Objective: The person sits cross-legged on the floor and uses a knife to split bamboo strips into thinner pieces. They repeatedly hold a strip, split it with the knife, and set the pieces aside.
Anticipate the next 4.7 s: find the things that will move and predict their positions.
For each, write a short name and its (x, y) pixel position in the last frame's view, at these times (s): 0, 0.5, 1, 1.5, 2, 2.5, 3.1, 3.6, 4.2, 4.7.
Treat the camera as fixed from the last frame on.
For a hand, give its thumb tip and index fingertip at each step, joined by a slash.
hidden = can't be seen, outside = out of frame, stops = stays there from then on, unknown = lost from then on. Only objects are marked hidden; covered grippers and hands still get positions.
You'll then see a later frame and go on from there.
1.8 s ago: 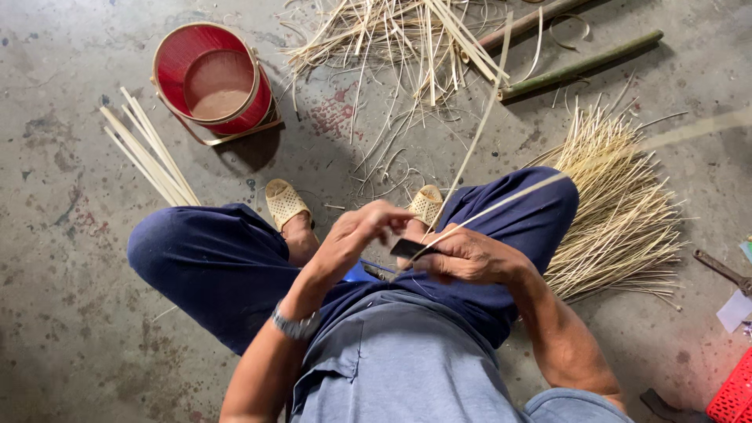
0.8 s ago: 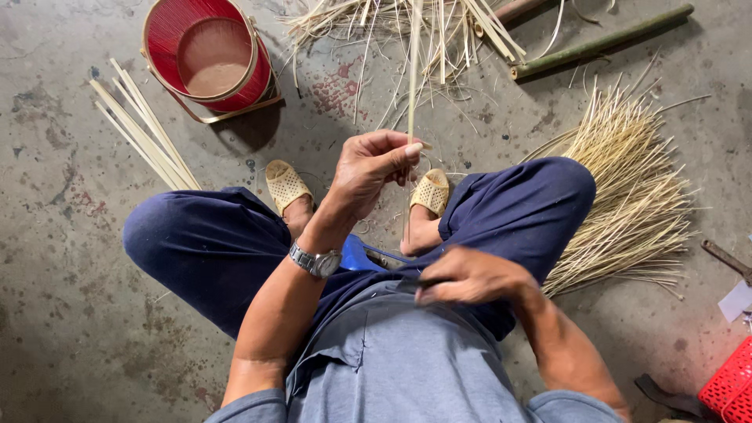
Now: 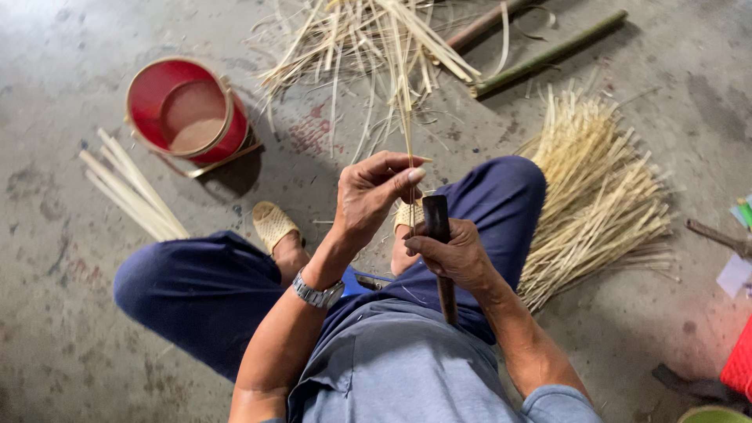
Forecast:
knife with wooden handle: (441, 253) (566, 227) (523, 276) (548, 247) (423, 236) (432, 211) (422, 215) (422, 220) (402, 214) (433, 253)
thin bamboo strip: (405, 118) (619, 131) hidden hidden hidden hidden hidden hidden hidden hidden
long flat bamboo strip: hidden hidden hidden hidden hidden hidden hidden (160, 224) (190, 115) (303, 117)
left hand: (417, 174)/(423, 161) (354, 201)/(359, 183) unknown
right hand: (408, 236)/(405, 237) (562, 190)/(566, 193) (523, 236)/(523, 242) (563, 193)/(547, 193) (400, 206)/(386, 209) (409, 196)/(400, 198) (396, 201)/(391, 204) (396, 207)/(389, 208) (363, 192)/(354, 185) (394, 242)/(387, 236)

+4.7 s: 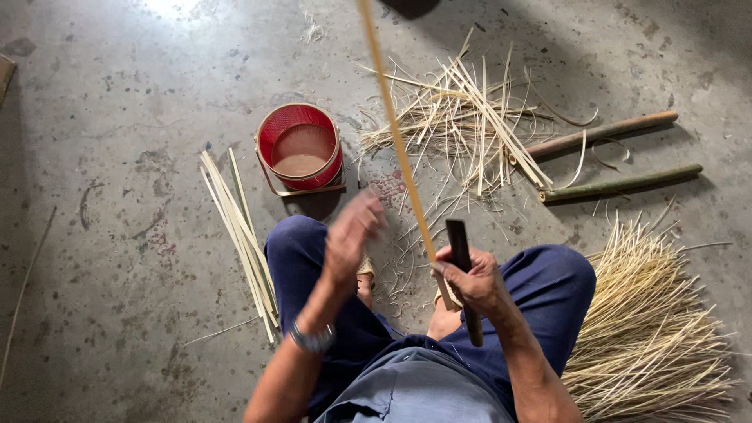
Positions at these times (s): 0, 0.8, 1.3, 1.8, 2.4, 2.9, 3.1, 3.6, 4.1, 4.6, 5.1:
knife with wooden handle: (465, 282) (539, 292) (540, 300) (513, 317) (500, 324) (487, 336) (487, 349) (489, 348) (485, 345) (525, 333) (527, 327)
long flat bamboo strip: (401, 153) (443, 246) (426, 247) (435, 259) (425, 260) (422, 259) (422, 261) (423, 263) (421, 266) (433, 284) (437, 284)
left hand: (366, 219)/(374, 197) (479, 265)/(490, 247) (493, 285)/(503, 262) (476, 316)/(493, 286) (474, 319)/(489, 291) (469, 326)/(484, 299) (468, 335)/(483, 311) (470, 337)/(485, 312) (471, 334)/(486, 312) (457, 309)/(471, 286) (455, 309)/(464, 290)
right hand: (436, 264)/(432, 258) (534, 268)/(512, 251) (517, 284)/(512, 273) (509, 330)/(501, 309) (494, 332)/(487, 313) (493, 349)/(483, 316) (493, 360)/(485, 323) (490, 364)/(488, 323) (494, 359)/(487, 328) (512, 339)/(513, 324) (513, 328)/(512, 318)

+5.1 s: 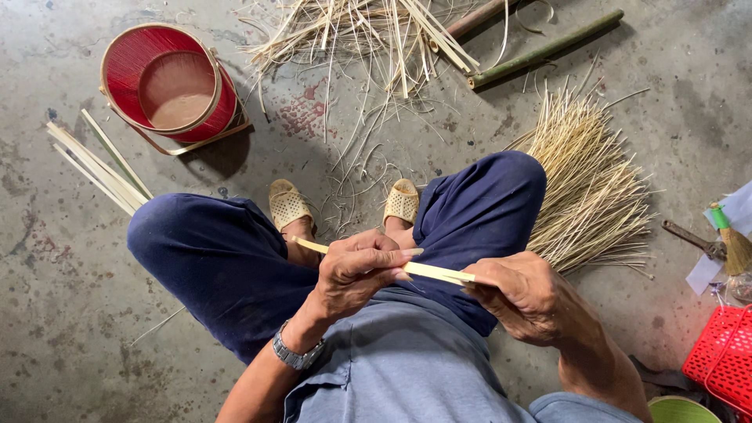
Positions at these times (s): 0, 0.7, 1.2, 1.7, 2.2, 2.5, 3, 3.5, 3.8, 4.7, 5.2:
knife with wooden handle: (482, 284) (446, 271) (466, 280) (464, 272) (459, 276) (432, 274) (458, 251) (440, 250) (411, 256) (428, 244) (413, 242)
long flat bamboo strip: (378, 261) (401, 260) (433, 271) (497, 270) (518, 275) (516, 274) (526, 243) (550, 243) (561, 236) (556, 216) (553, 200)
left hand: (405, 278)/(409, 257) (423, 286)/(430, 247) (393, 268)/(396, 250) (408, 280)/(410, 239) (392, 271)/(397, 251) (404, 272)/(410, 251) (386, 271)/(389, 239) (386, 266)/(388, 247) (403, 266)/(405, 245) (385, 264)/(387, 242) (380, 262)/(382, 230)
right hand: (468, 289)/(465, 279) (449, 285)/(445, 275) (464, 285)/(459, 275) (459, 278)/(455, 273) (453, 282)/(450, 275) (436, 282)/(428, 274) (456, 266)/(445, 249) (445, 269)/(438, 259) (429, 267)/(419, 257) (439, 264)/(426, 251) (426, 261)/(414, 254)

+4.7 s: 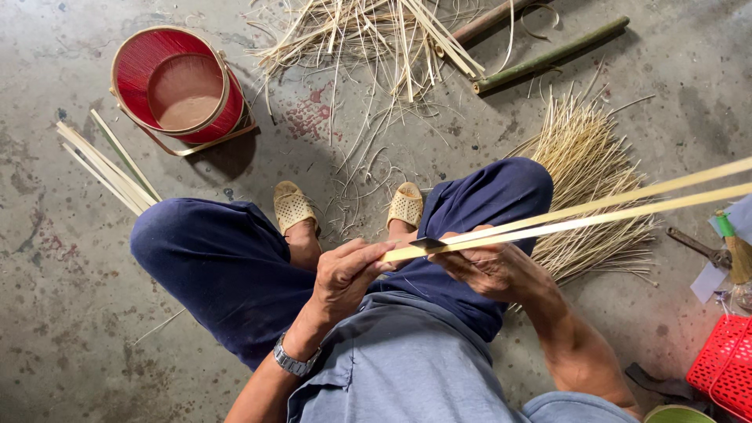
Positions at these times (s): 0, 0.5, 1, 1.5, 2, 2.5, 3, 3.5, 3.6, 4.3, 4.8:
knife with wooden handle: (432, 246) (418, 243) (401, 251) (397, 247) (449, 233) (423, 234) (434, 222) (420, 229) (422, 229) (386, 244) (473, 230)
long flat bamboo strip: (562, 220) (559, 203) (563, 211) (556, 156) (426, 116) (414, 123) (319, 115) (318, 108) (318, 110) (241, 145) (337, 133)
narrow pale bamboo sliver: hidden hidden hidden hidden hidden hidden (430, 107) (391, 105) (357, 148) stops
left hand: (389, 265)/(392, 243) (384, 263)/(387, 231) (396, 265)/(396, 257) (386, 260)/(394, 268) (391, 244)/(398, 239) (389, 231)/(392, 228) (329, 207)/(331, 204) (341, 206)/(344, 201) (342, 208)/(345, 202) (137, 49)/(169, 67) (319, 134)/(320, 117)
right hand: (443, 266)/(430, 253) (430, 262)/(418, 255) (416, 268)/(401, 252) (402, 261)/(384, 255) (429, 213)/(427, 203) (396, 206)/(399, 204) (410, 192)/(413, 193) (395, 196)/(393, 194) (391, 196)/(386, 194) (380, 256)/(388, 262) (457, 208)/(444, 193)

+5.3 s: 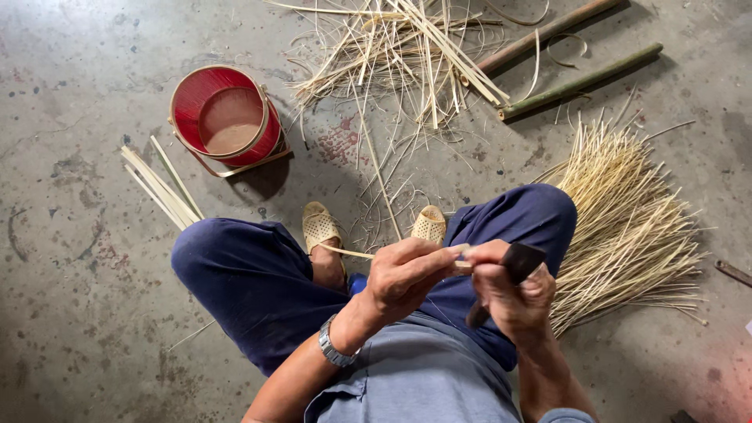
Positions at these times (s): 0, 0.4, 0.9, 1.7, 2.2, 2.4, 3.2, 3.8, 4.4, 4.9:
knife with wooden handle: (505, 277) (495, 275) (460, 305) (451, 315) (451, 333) (451, 334) (455, 321) (450, 309) (473, 306) (459, 304)
long flat bamboo strip: (376, 257) (379, 251) (377, 259) (372, 258) (375, 257) (375, 258) (372, 263) (365, 268) (380, 273) (392, 282)
left hand: (454, 271)/(457, 248) (439, 292)/(445, 268) (436, 307)/(440, 282) (434, 313)/(436, 291) (435, 324)/(438, 302) (435, 325)/(438, 302) (437, 317)/(441, 296) (438, 310)/(436, 291) (426, 296)/(426, 275) (434, 306)/(438, 275)
right hand: (498, 260)/(475, 250) (486, 279)/(472, 274) (463, 319)/(449, 298) (463, 329)/(445, 299) (453, 334)/(445, 312) (455, 335)/(447, 312) (463, 331)/(447, 307) (462, 322)/(446, 300) (466, 312)/(462, 296) (458, 311)/(450, 299)

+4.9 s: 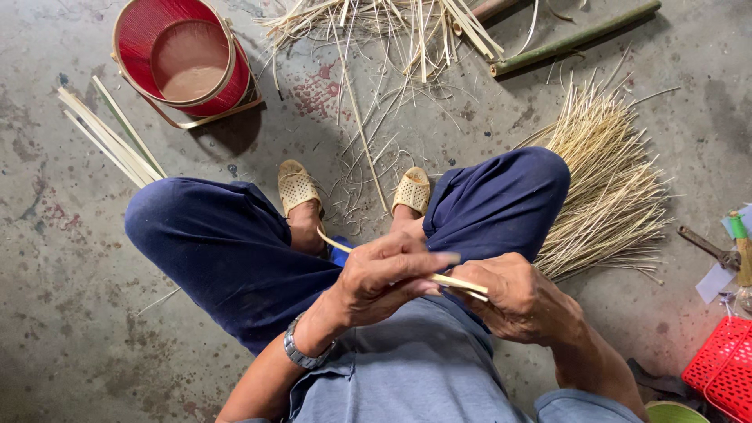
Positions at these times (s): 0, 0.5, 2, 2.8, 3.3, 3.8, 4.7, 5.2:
knife with wooden handle: (458, 289) (486, 287) (464, 269) (439, 271) (464, 272) (452, 270) (454, 265) (431, 272)
long flat bamboo strip: (388, 264) (423, 269) (518, 265) (529, 266) (530, 267) (533, 257) (533, 255) (539, 258)
left hand: (432, 291)/(439, 259) (408, 273)/(406, 257) (413, 281)/(409, 247) (424, 275)/(425, 259) (403, 270)/(402, 253) (413, 279)/(411, 261) (402, 270)/(397, 252) (415, 278)/(411, 261)
right hand: (456, 296)/(449, 283) (473, 286)/(470, 277) (492, 262)/(474, 264) (438, 286)/(435, 274) (456, 275)/(453, 271) (448, 273)/(444, 271) (453, 271)/(447, 267) (428, 284)/(429, 277)

